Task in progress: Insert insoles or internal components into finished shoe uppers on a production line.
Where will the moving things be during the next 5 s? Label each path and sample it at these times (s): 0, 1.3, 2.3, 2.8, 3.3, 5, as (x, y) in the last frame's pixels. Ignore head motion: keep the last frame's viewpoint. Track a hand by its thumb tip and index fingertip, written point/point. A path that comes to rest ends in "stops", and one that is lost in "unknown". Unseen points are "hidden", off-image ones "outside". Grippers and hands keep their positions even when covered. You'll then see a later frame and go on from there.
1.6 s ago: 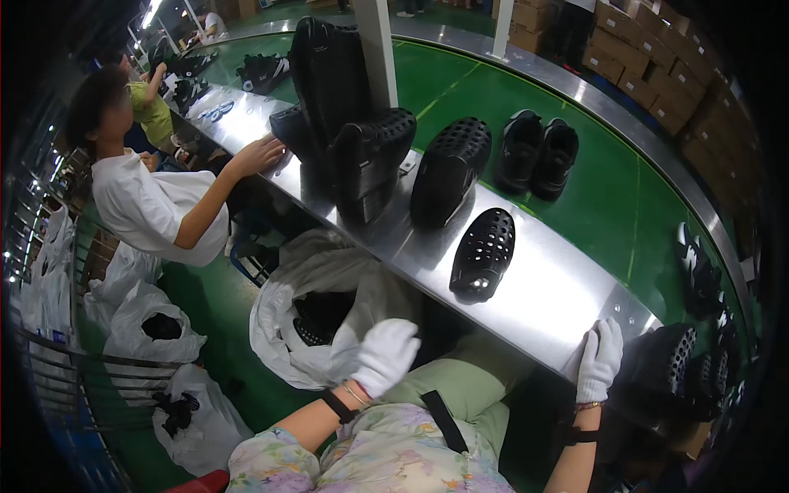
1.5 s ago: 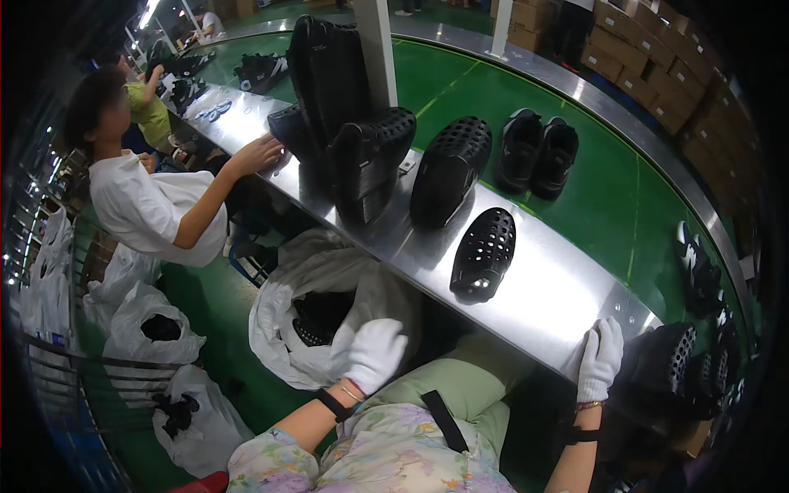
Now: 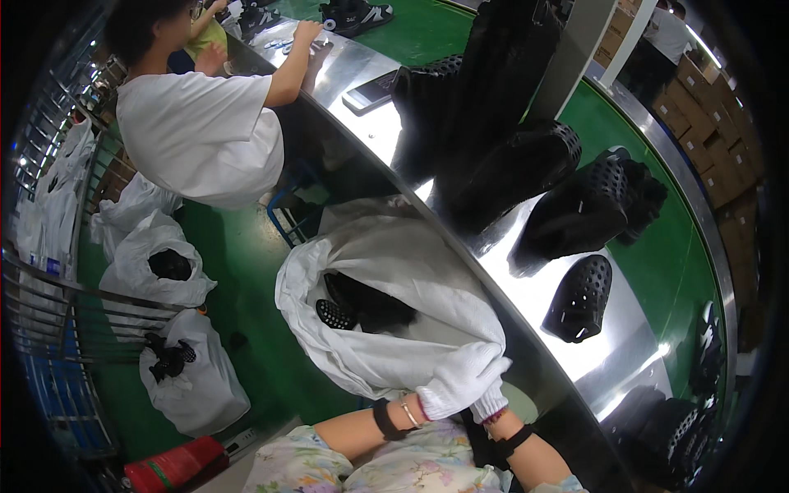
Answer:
large white woven sack: (388, 308) (407, 308) (408, 295) (389, 294) (396, 295) (397, 312)
left hand: (496, 361)/(495, 351) (378, 319)/(371, 305) (361, 319)/(361, 301) (326, 359)/(314, 344) (316, 370)/(305, 356) (345, 312)/(350, 293)
right hand: (460, 367)/(463, 357) (460, 397)/(452, 387) (440, 400)/(437, 392) (451, 431)/(450, 430) (459, 415)/(456, 407) (475, 340)/(468, 338)

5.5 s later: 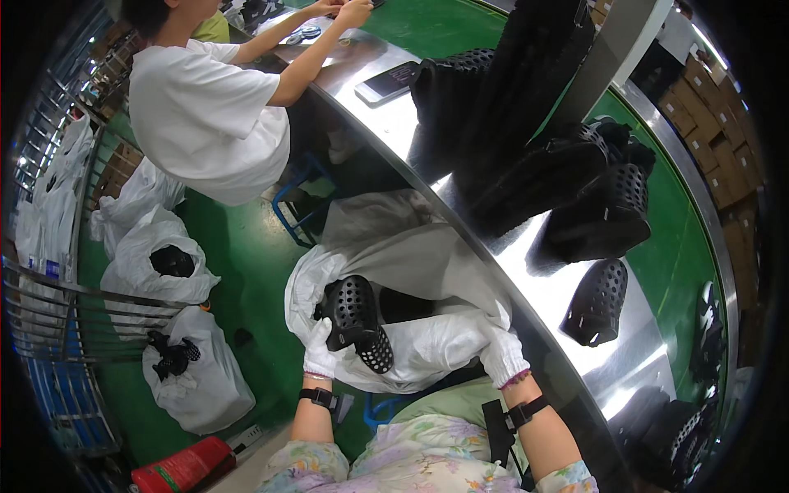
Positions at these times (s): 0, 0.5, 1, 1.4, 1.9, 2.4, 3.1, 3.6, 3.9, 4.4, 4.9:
large white woven sack: (394, 314) (402, 310) (425, 301) stops
stack of black perforated shoe inserts: (354, 318) (375, 288) (458, 341) (577, 385) (687, 265) (649, 196) (655, 198) (676, 300) (623, 286) (614, 289) (628, 286)
left hand: (324, 318)/(338, 309) (328, 303)/(337, 268) (386, 311)/(419, 295) (499, 393)/(532, 333) (653, 284)/(635, 218) (623, 222)/(616, 181) (635, 239)/(614, 180) (618, 362)/(634, 305) (572, 330)/(577, 285) (546, 332)/(549, 284) (573, 388)/(586, 374)
right hand: (477, 330)/(484, 315) (467, 334)/(477, 324) (475, 392)/(495, 342) (532, 423)/(563, 340) (682, 304)/(671, 256) (653, 230)/(641, 209) (654, 244)/(634, 219) (649, 364)/(659, 325) (589, 331)/(589, 307) (597, 363)/(597, 349) (678, 326)/(684, 320)

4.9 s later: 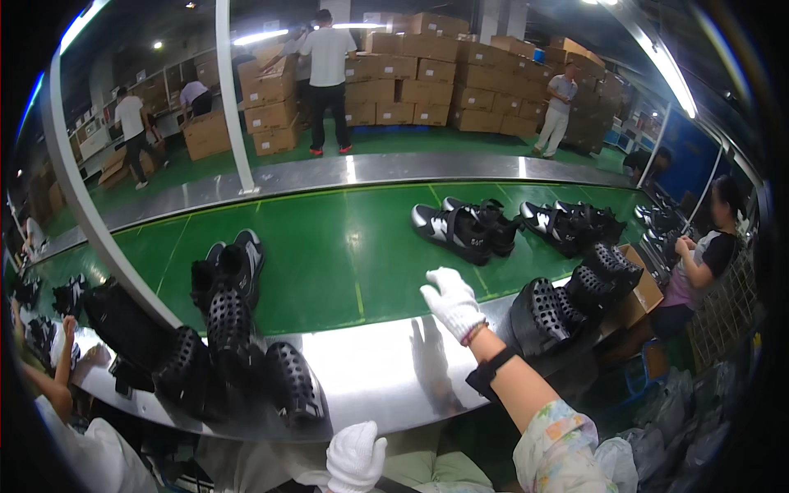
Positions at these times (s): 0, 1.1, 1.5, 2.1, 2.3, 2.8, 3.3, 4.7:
black and grey left sneaker: (451, 235) (433, 242) (432, 249) (392, 332) (394, 358) (405, 372) (413, 357) (423, 358)
black and grey right sneaker: (483, 224) (463, 222) (469, 231) (441, 306) (446, 328) (456, 358) (469, 354) (475, 355)
left hand: (382, 440)/(375, 426) (374, 430)/(368, 419) (374, 424)/(368, 413) (373, 409)/(365, 396) (375, 397)/(361, 374) (379, 394)/(371, 378) (423, 388)/(425, 371) (395, 382)/(395, 357)
right hand: (427, 292)/(431, 278) (460, 242)/(456, 228) (450, 250)/(451, 247) (407, 318)/(409, 315) (403, 345)/(406, 345) (419, 382)/(420, 369) (434, 380)/(430, 369) (488, 437)/(492, 419)

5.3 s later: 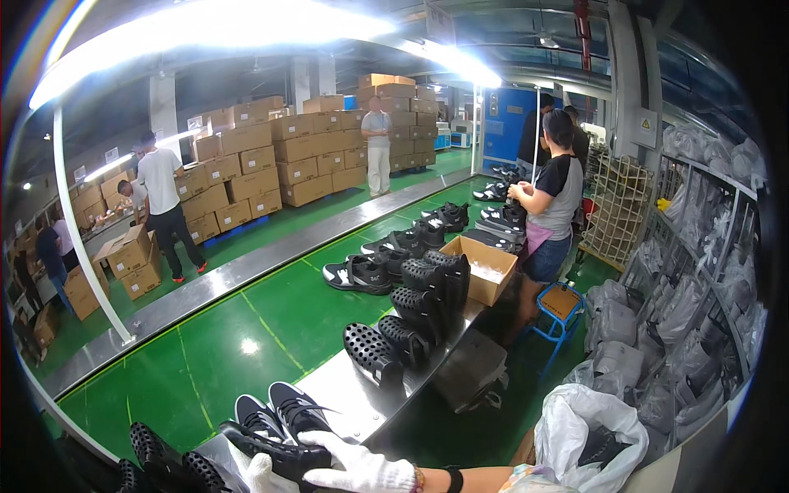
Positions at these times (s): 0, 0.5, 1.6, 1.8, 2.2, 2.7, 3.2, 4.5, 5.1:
black and grey right sneaker: (302, 415) (326, 445) (318, 430) (314, 430) (313, 431) (319, 429) stops
single black perforated shoe insert: (277, 452) (334, 415) (351, 449) (352, 447) (345, 447) hidden hidden hidden hidden
left hand: (261, 454)/(238, 419) (312, 436)/(302, 426) (309, 432)/(304, 413) (307, 430)/(303, 406) (311, 430)/(306, 421) (324, 432)/(322, 420) (333, 437)/(327, 425) (316, 457)/(309, 435) (305, 430)/(302, 420)
right hand: (313, 477)/(299, 438) (361, 439)/(357, 406) (370, 456)/(364, 427) (367, 455)/(362, 425) (354, 454)/(346, 417) (344, 452)/(337, 415) (321, 442)/(313, 412) (319, 446)/(314, 436) (328, 454)/(332, 439)

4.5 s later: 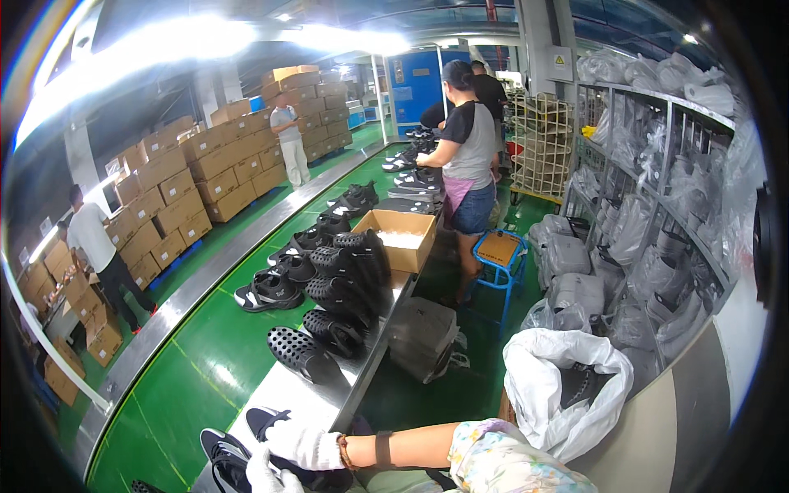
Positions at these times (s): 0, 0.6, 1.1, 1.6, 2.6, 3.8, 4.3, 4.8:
left hand: (279, 469)/(264, 449) (266, 445)/(260, 436) (266, 450)/(254, 438) (267, 450)/(254, 441) (265, 448)/(254, 441) (266, 449)/(253, 441) (268, 450)/(256, 443) (281, 460)/(264, 445)
right hand: (281, 457)/(274, 449) (294, 463)/(296, 447) (294, 470)/(295, 455) (295, 469)/(294, 457) (294, 469)/(293, 457) (294, 467)/(295, 456) (297, 468)/(296, 456) (309, 465)/(307, 446)

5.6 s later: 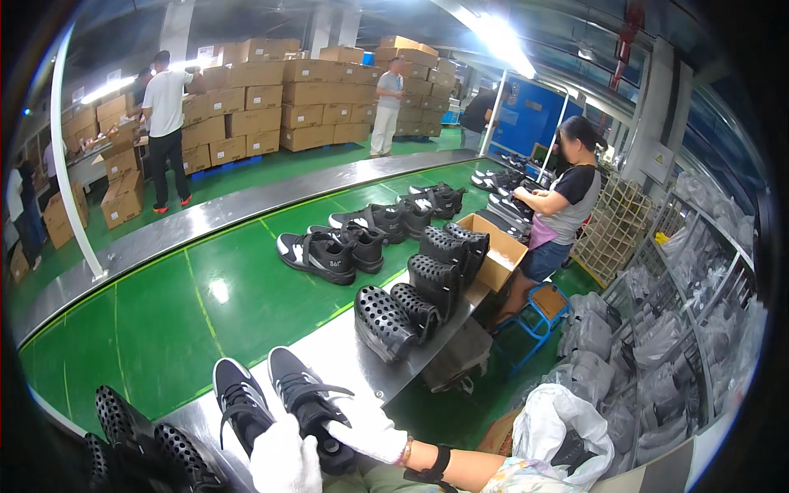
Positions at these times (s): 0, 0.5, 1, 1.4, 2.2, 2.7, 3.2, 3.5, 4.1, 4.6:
left hand: (311, 441)/(294, 423) (296, 456)/(288, 441) (320, 429)/(314, 412) (321, 435)/(318, 423) (297, 450)/(294, 426) (298, 436)/(299, 430) (301, 436)/(301, 429) (304, 450)/(295, 426) (303, 446)/(288, 425) (312, 439)/(294, 417)
right hand: (329, 425)/(332, 400) (335, 425)/(336, 402) (338, 436)/(338, 411) (325, 443)/(324, 421) (332, 445)/(327, 423) (323, 401)/(312, 401) (332, 400)/(326, 403) (335, 401)/(329, 405) (338, 419)/(333, 418) (335, 442)/(325, 412)

